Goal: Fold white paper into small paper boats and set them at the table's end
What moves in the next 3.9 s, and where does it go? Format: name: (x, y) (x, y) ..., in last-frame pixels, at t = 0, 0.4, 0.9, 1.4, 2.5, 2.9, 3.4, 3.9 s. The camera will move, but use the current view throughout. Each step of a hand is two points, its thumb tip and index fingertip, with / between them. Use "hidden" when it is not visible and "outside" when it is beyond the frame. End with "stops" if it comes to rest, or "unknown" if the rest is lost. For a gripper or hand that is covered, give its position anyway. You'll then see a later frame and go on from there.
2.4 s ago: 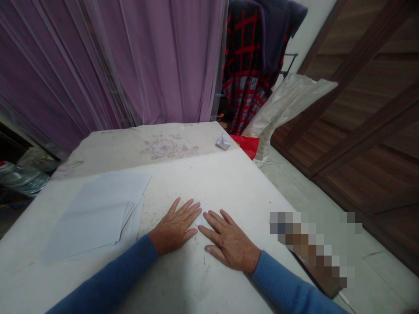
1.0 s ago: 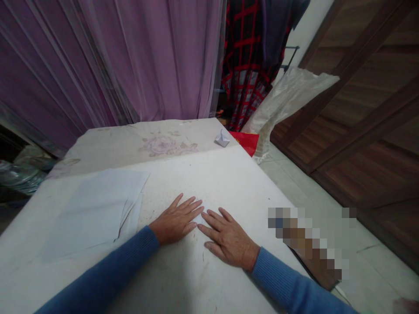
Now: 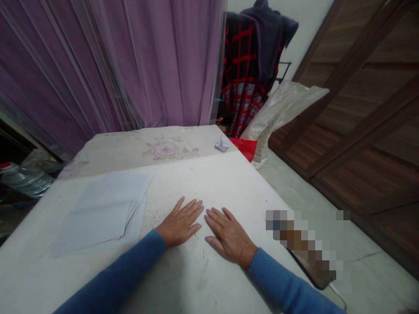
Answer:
white folded paper boat: (202, 217) (204, 217) (200, 215) (199, 213) (201, 213) (203, 214) (204, 206) (192, 190)
left hand: (200, 226)/(204, 208) (204, 216)/(205, 202) (194, 225)/(198, 207) (189, 239)/(194, 220) (204, 222)/(204, 201) (199, 226)/(200, 205) (198, 216)/(198, 199) (195, 202)/(187, 180)
right hand: (208, 238)/(203, 218) (203, 230)/(205, 211) (202, 232)/(202, 214) (201, 234)/(200, 215) (205, 228)/(208, 209) (210, 227)/(213, 208) (212, 214)/(208, 201) (196, 192)/(191, 184)

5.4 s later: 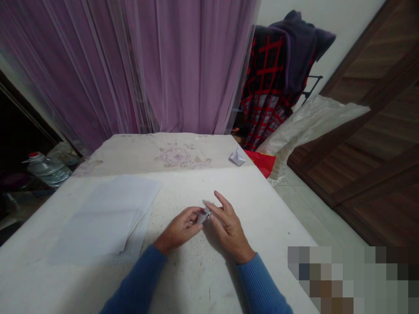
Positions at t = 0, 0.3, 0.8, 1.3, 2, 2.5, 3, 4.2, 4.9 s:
white folded paper boat: (204, 215) (203, 218) (204, 225) (203, 229) (199, 219) (200, 209) (203, 208) (205, 218) (206, 215)
left hand: (202, 225)/(204, 212) (198, 215)/(200, 212) (201, 217)/(204, 217) (202, 216)/(202, 218) (190, 205)/(189, 206) (179, 201)/(179, 203) (182, 202)/(181, 203) (184, 230)/(207, 221) (193, 225)/(202, 218)
right hand: (213, 216)/(206, 205) (211, 215)/(204, 215) (209, 217)/(205, 218) (208, 217)/(205, 220) (214, 213)/(211, 213) (223, 208)/(220, 208) (223, 207)/(221, 210) (218, 211)/(215, 214) (220, 211)/(218, 214)

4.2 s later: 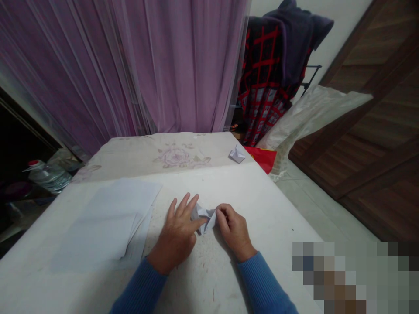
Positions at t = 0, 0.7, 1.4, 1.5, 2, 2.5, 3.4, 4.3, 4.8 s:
white folded paper boat: (206, 219) (206, 215) (208, 216) (206, 218) (206, 221) (205, 219) (210, 228) (206, 222) (206, 222)
left hand: (184, 232)/(208, 221) (193, 226)/(202, 219) (196, 217)/(198, 218) (195, 216)/(198, 218) (197, 220)/(200, 215) (201, 219)/(198, 204) (202, 221)/(206, 208) (209, 214)/(210, 218) unknown
right hand: (218, 211)/(216, 214) (220, 210)/(218, 214) (218, 221)/(211, 205) (216, 222)/(209, 211) (211, 216)/(209, 217) (209, 227)/(203, 221) (212, 220)/(207, 223) (221, 213)/(207, 206) (214, 217)/(211, 204)

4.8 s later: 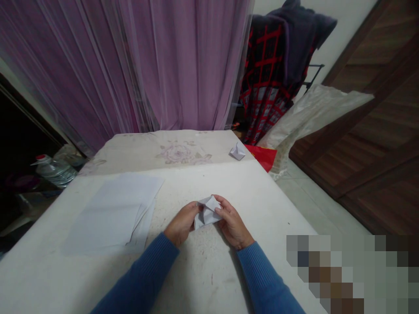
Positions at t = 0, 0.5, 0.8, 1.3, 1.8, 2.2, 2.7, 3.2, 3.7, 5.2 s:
white folded paper boat: (207, 212) (208, 211) (205, 211) (200, 217) (197, 214) (192, 220) (193, 224) (193, 216) (195, 214) (198, 221)
right hand: (214, 208)/(211, 197) (216, 203)/(213, 197) (221, 199)/(213, 198) (209, 213)/(204, 206) (207, 212)/(202, 206) (202, 216)/(195, 212) (202, 217)/(198, 215) (213, 213)/(208, 213) (221, 214)/(217, 216) (212, 225)/(212, 225)

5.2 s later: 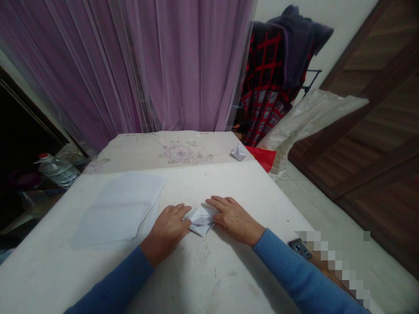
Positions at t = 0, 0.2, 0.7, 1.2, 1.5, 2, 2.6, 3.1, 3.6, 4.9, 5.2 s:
white folded paper boat: (201, 219) (202, 216) (202, 221) (202, 222) (200, 224) (198, 229) (198, 221) (198, 221) (198, 221) (200, 218) (197, 217)
left hand: (187, 225)/(188, 226) (186, 223)/(188, 224) (188, 223)/(191, 224) (191, 227)/(194, 225) (197, 241)/(195, 230) (194, 222)/(195, 221) (191, 223)/(193, 216) (187, 232)/(188, 212) (192, 220)/(192, 221) (195, 213)/(191, 205) (180, 222)/(186, 205)
right hand: (215, 222)/(215, 222) (215, 222)/(217, 223) (209, 230)/(211, 222) (205, 217)/(207, 219) (204, 223)/(203, 219) (198, 223)/(198, 220) (210, 221)/(207, 216) (214, 226)/(209, 205) (203, 215)/(203, 216) (209, 214)/(205, 205) (219, 213)/(212, 205)

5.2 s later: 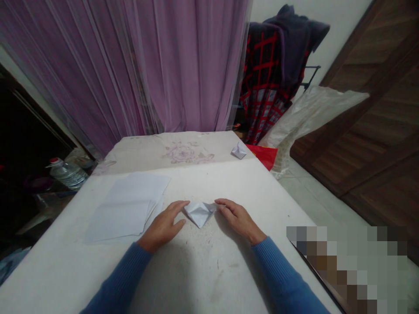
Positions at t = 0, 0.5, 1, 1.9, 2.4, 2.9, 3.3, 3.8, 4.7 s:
white folded paper boat: (199, 213) (199, 213) (200, 213) (200, 210) (201, 213) (201, 219) (199, 220) (206, 222) (216, 201)
left hand: (183, 218)/(188, 202) (182, 212)/(186, 201) (186, 214)/(191, 207) (180, 213)/(180, 217) (189, 213)/(189, 192) (189, 214)/(188, 202) (189, 223)/(188, 211) (197, 213)/(197, 204) (198, 206)/(197, 200)
right hand: (220, 208)/(213, 202) (217, 214)/(212, 205) (214, 214)/(208, 208) (221, 213)/(220, 216) (216, 217)/(211, 201) (219, 206)/(214, 210) (207, 218)/(208, 216) (212, 215)/(210, 214) (229, 203)/(224, 202)

